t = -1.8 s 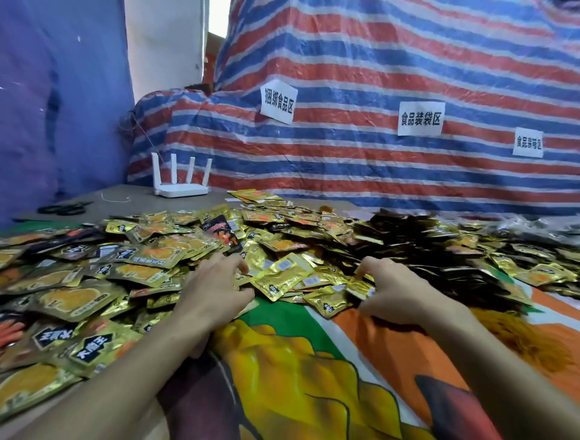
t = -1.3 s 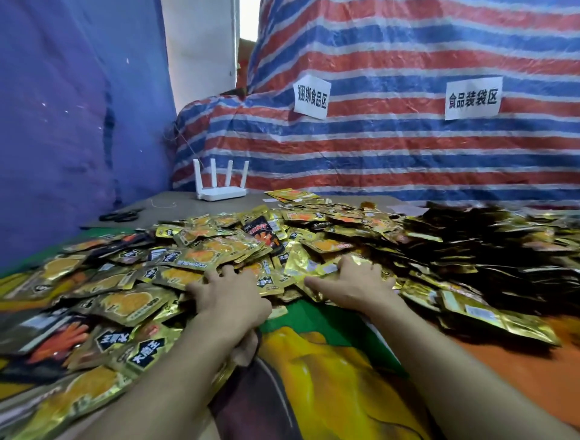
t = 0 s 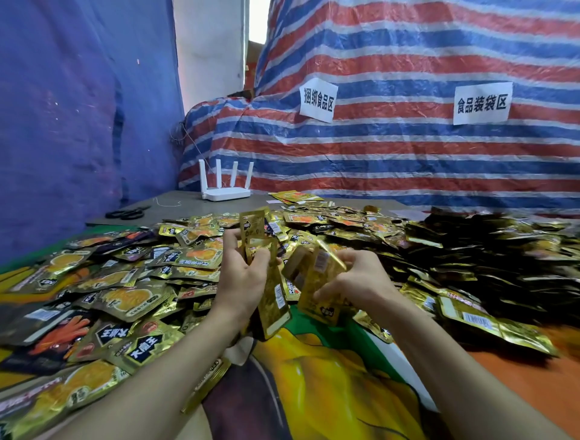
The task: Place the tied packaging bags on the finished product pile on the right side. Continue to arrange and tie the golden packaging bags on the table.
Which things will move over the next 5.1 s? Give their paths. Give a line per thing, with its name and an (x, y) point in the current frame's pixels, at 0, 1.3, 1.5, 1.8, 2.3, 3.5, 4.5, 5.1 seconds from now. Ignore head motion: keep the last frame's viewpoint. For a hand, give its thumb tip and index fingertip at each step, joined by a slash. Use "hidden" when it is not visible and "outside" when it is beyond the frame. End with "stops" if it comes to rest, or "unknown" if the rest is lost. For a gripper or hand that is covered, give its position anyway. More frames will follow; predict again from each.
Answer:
bundle of golden packaging bags: (270, 286) (296, 269) (298, 268) (289, 266) (293, 270) (307, 297) stops
left hand: (266, 252)/(261, 239) (330, 280)/(284, 222) (332, 276)/(297, 226) (317, 262)/(275, 214) (326, 275)/(307, 236) (328, 295)/(333, 244) (325, 294)/(333, 247) (327, 294)/(337, 248)
right hand: (315, 297)/(317, 270) (302, 327)/(278, 294) (290, 342)/(271, 291) (277, 331)/(281, 265) (283, 344)/(272, 296) outside outside outside

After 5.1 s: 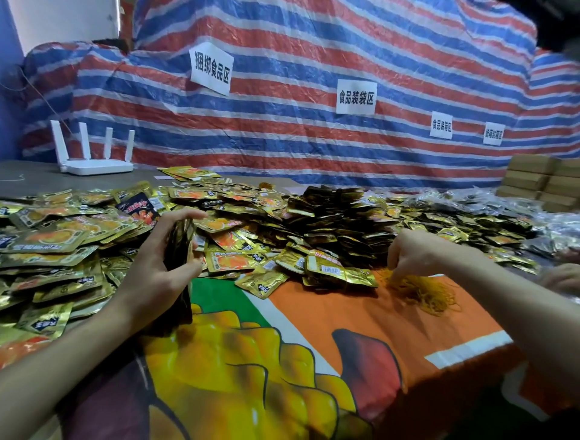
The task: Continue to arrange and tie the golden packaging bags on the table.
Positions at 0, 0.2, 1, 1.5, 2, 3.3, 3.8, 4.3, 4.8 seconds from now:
bundle of golden packaging bags: (179, 263) (183, 263) (200, 268) (181, 261) (140, 268) (167, 241) (160, 245) (159, 243) (214, 240)
yellow rubber band: hidden hidden hidden hidden (224, 243) (174, 245) (149, 248) hidden hidden
left hand: (202, 263)/(209, 217) (205, 266)/(213, 218) (220, 273)/(231, 219) (200, 254)/(207, 225) (159, 250)/(190, 216) (162, 217)/(153, 215) (152, 213)/(157, 223) (168, 219)/(144, 204) (199, 217)/(171, 202)
right hand: (394, 278)/(392, 274) (401, 267)/(396, 267) (420, 225)/(425, 230) (209, 226)/(211, 233) (244, 222)/(243, 225) (152, 264)/(169, 234) (148, 254)/(165, 232) (146, 273)/(162, 236) (208, 259)/(222, 237)

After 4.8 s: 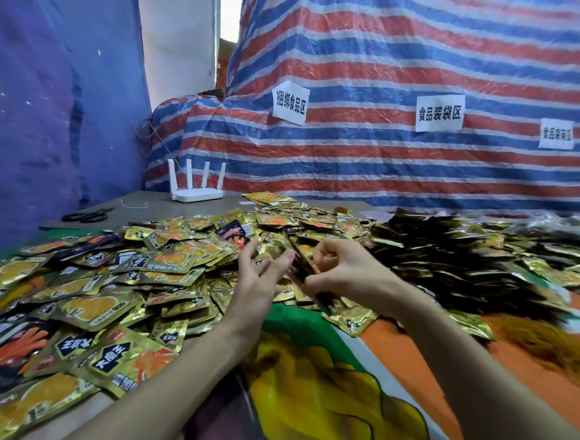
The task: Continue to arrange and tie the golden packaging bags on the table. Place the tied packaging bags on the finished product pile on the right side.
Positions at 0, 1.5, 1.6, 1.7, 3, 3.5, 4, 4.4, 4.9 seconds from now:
bundle of golden packaging bags: (308, 272) (408, 286) stops
bundle of golden packaging bags: hidden hidden hidden hidden (227, 246) (247, 257) (266, 284) (272, 275) (267, 285)
left hand: (297, 250)/(266, 232) (218, 319)/(209, 289) (216, 315)/(212, 285) (210, 324)/(215, 287) (203, 217)/(212, 221) (196, 238)/(213, 231) (231, 251)/(244, 243) (264, 249)/(279, 232) (278, 269)/(274, 260)
right hand: (303, 292)/(315, 269) (289, 290)/(305, 283) (282, 293)/(302, 292) (281, 301)/(302, 298) (290, 295)/(295, 287) (308, 246)/(307, 263) (287, 237)/(266, 245) (253, 314)/(247, 288) (257, 318)/(248, 283)

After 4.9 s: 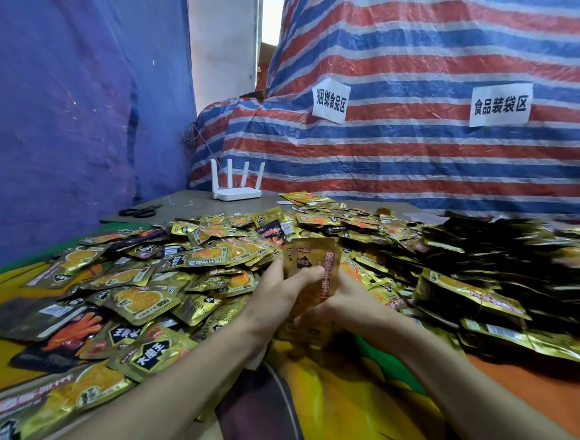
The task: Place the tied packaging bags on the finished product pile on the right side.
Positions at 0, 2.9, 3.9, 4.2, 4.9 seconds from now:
bundle of golden packaging bags: (311, 286) hidden (394, 316) (397, 317) (406, 322)
right hand: (298, 321)/(290, 283) outside outside outside outside

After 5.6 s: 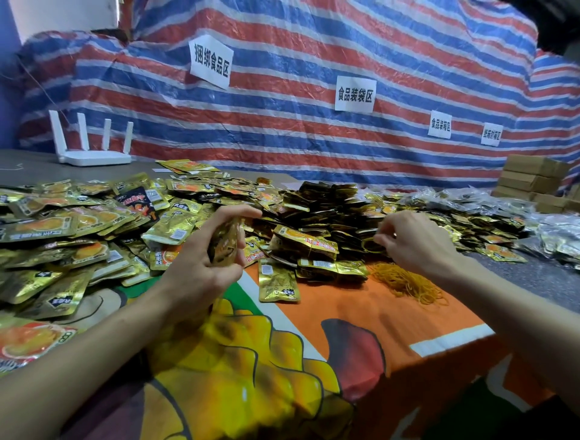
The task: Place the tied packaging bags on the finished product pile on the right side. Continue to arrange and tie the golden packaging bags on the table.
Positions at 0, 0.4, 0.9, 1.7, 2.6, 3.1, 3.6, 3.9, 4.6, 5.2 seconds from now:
bundle of golden packaging bags: (226, 245) (182, 253) (149, 252) (153, 260) (158, 236) (161, 242) (206, 214) (297, 198) hidden hidden
yellow rubber band: hidden hidden (193, 243) (217, 219) (164, 234) hidden hidden hidden hidden hidden
left hand: (238, 267)/(263, 213) (201, 244)/(210, 209) (162, 236)/(184, 199) (170, 258)/(189, 244) (141, 200)/(146, 209) (151, 204)/(146, 202) (198, 208)/(176, 185) (211, 228)/(215, 222) (202, 246)/(211, 244) (162, 268)/(162, 210)
right hand: (375, 233)/(378, 237) (218, 209)/(220, 213) (189, 237)/(185, 248) (199, 216)/(188, 189) (146, 255)/(158, 229) (148, 270)/(166, 242) (208, 241)/(222, 210) (300, 214)/(307, 196) (271, 196)/(263, 184) (207, 256)/(228, 220)

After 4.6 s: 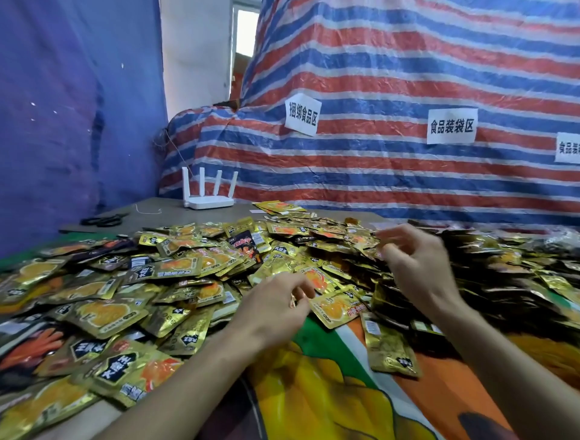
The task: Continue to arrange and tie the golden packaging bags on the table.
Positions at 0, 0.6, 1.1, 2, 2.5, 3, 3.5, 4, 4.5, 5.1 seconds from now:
bundle of golden packaging bags: hidden hidden hidden (310, 299) (278, 268) (285, 273) (287, 284) (296, 267) (302, 293) (288, 274)
left hand: (309, 297)/(317, 295) (267, 314)/(269, 255) (285, 291)/(287, 278) (275, 259)/(274, 257) (242, 236)/(245, 245) (246, 239)/(251, 259) (245, 251)/(243, 251) (245, 240)/(251, 238) (288, 254)/(288, 274) (295, 259)/(279, 240)
right hand: (382, 246)/(372, 233) (306, 303)/(325, 265) (305, 295)/(319, 291) (293, 304)/(316, 300) (294, 295)/(313, 294) (301, 261)/(301, 263) (312, 244)/(308, 248) (331, 229)/(334, 229) (321, 245)/(309, 256) (303, 243)/(288, 254)

